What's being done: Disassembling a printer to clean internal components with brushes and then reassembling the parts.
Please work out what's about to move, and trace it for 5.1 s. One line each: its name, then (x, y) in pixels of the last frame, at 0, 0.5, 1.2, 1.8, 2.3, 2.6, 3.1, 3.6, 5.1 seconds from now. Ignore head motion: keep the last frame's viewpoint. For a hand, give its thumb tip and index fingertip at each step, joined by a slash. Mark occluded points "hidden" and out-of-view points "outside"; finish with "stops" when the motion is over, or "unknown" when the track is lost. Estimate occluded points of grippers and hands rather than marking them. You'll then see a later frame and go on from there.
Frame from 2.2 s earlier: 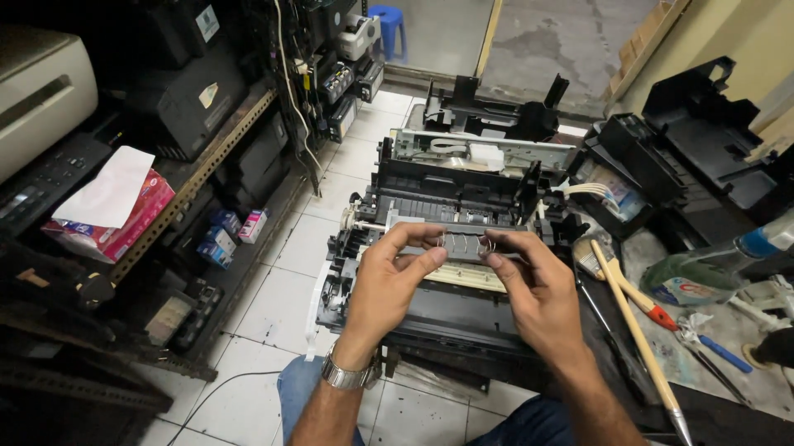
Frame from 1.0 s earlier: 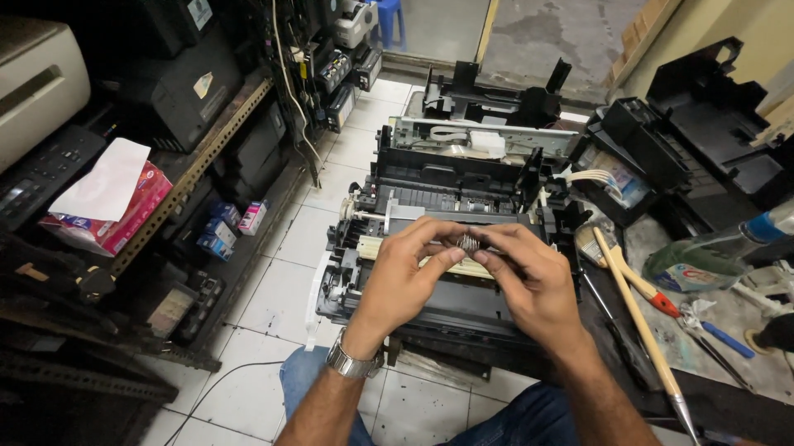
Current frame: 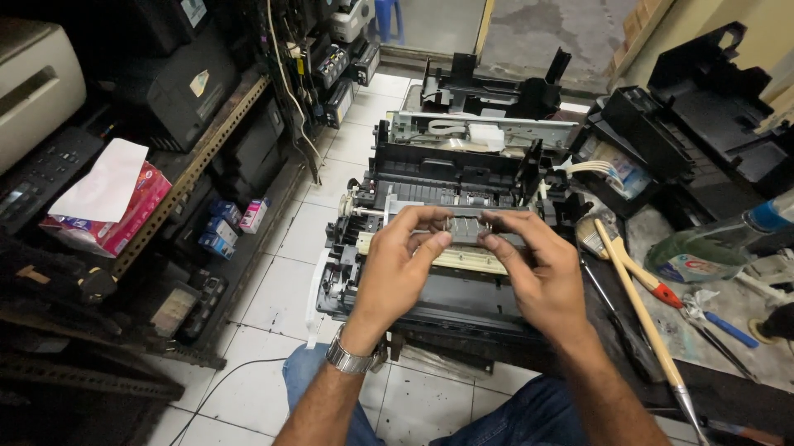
metal coil spring: (465, 227) (464, 225) (547, 199) (579, 198) (603, 207) (600, 214) (517, 222) (491, 224) (541, 213)
black ribbed plastic paper tray plate: (454, 221) (454, 221) (454, 221) (481, 225) (465, 156) (469, 196) (462, 183) (461, 190) (466, 184)
left hand: (447, 235)/(448, 213) (448, 233)/(441, 212) (427, 222)/(444, 220) (480, 245)/(472, 228) (492, 228)/(497, 152) (480, 236)/(484, 130) (459, 242)/(466, 208) (477, 248)/(490, 214) (515, 198)/(464, 161)
right hand: (492, 234)/(489, 214) (485, 244)/(489, 216) (557, 210)/(544, 205) (599, 208)/(590, 205) (612, 220)/(627, 213) (620, 226)/(641, 219) (532, 238)/(558, 216) (501, 239)/(524, 212) (544, 228)/(573, 203)

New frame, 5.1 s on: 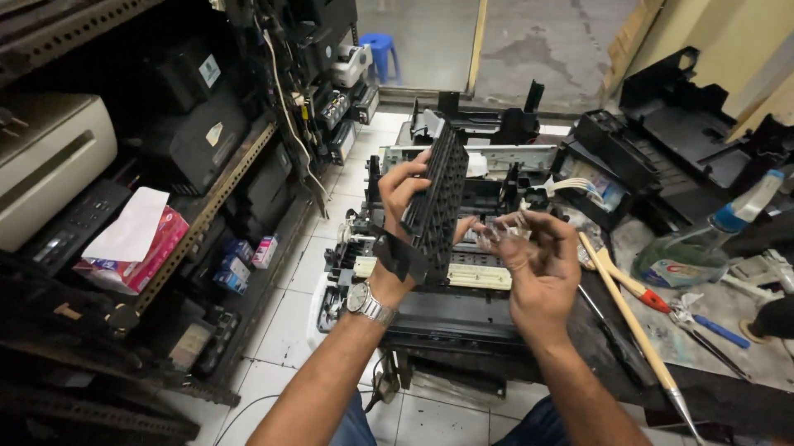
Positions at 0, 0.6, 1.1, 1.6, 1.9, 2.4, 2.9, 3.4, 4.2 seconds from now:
metal coil spring: (506, 225) (488, 207) hidden hidden hidden hidden hidden hidden hidden
black ribbed plastic paper tray plate: (434, 204) (372, 192) (348, 192) (349, 195) stops
left hand: (480, 213)/(429, 184) (417, 177)/(353, 168) (388, 178)/(317, 169) stops
right hand: (509, 238)/(533, 215) (492, 212)/(497, 197) (460, 205)/(470, 198) (464, 200)/(469, 192) (462, 189)/(473, 204) (465, 216)/(469, 204) (483, 204)/(487, 212) (481, 195)/(494, 209) (470, 180)/(484, 211)

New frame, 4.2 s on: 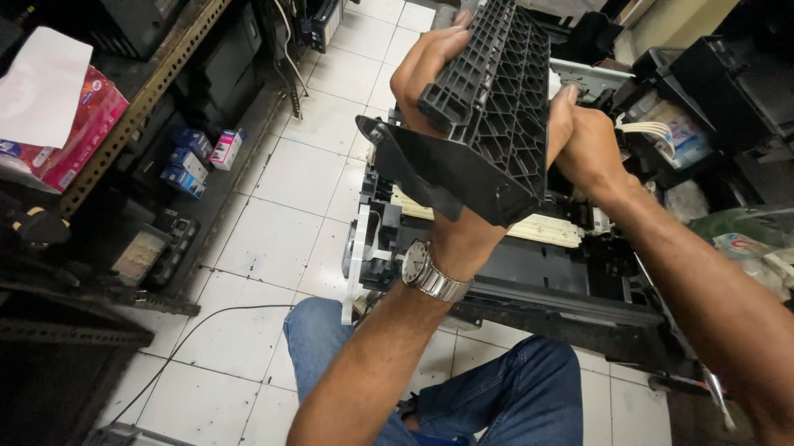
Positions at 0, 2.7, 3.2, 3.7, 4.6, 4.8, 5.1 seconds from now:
black ribbed plastic paper tray plate: (489, 111) (493, 204) stops
right hand: (555, 102)/(559, 147) (615, 281)/(624, 252) unknown

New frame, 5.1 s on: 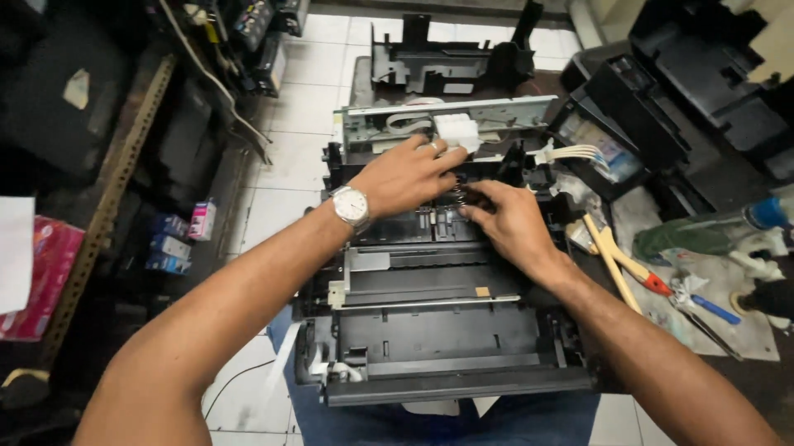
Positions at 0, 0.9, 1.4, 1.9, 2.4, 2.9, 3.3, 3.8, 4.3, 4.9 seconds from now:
right hand: (462, 209)/(464, 189) (461, 204)/(462, 193) (461, 197)/(464, 190) (460, 195)/(462, 193) (462, 193)/(462, 186) (465, 195)/(463, 187) (468, 194)/(464, 187) (465, 200)/(461, 192) stops

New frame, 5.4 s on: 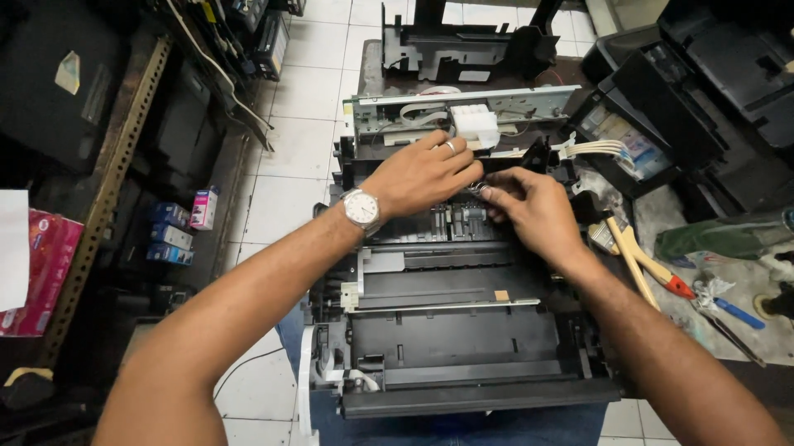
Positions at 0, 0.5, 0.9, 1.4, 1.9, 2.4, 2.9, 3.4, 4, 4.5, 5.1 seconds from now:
left hand: (473, 167)/(468, 166) (468, 173)/(469, 165) (462, 182)/(468, 158) (462, 180)/(469, 161) (463, 183)/(477, 164) (455, 184)/(473, 154) (455, 182)/(467, 160) (464, 197)/(452, 185) (449, 186)/(445, 187) (460, 180)/(452, 177) (458, 182)/(450, 173)
right hand: (484, 194)/(486, 182) (483, 187)/(482, 178) (497, 198)/(488, 182) (492, 201)/(482, 187) (490, 199)/(479, 184) (497, 211)/(494, 191) (490, 211)/(491, 190) (472, 209)/(481, 191) (471, 202)/(481, 187) stops

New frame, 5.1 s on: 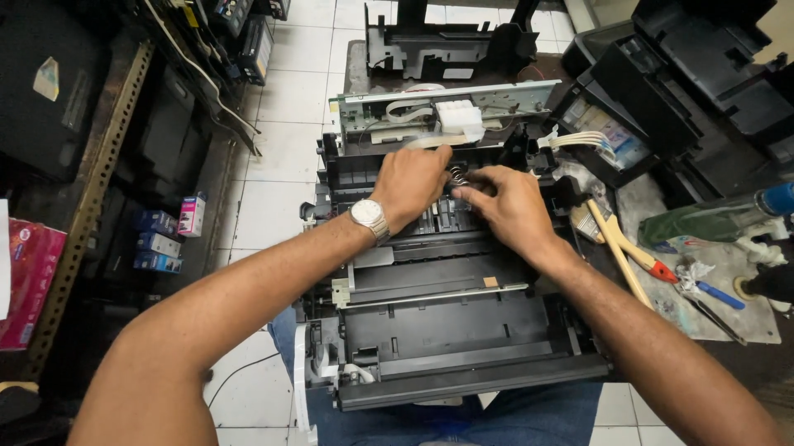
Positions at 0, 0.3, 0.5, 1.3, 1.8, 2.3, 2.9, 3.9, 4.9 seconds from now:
right hand: (458, 193)/(466, 179) (459, 200)/(464, 184) (462, 200)/(467, 182) (468, 200)/(462, 181) (473, 197)/(458, 182) (477, 192)/(470, 183) (465, 189)/(468, 175) (473, 196)/(462, 183) (477, 202)/(463, 181)

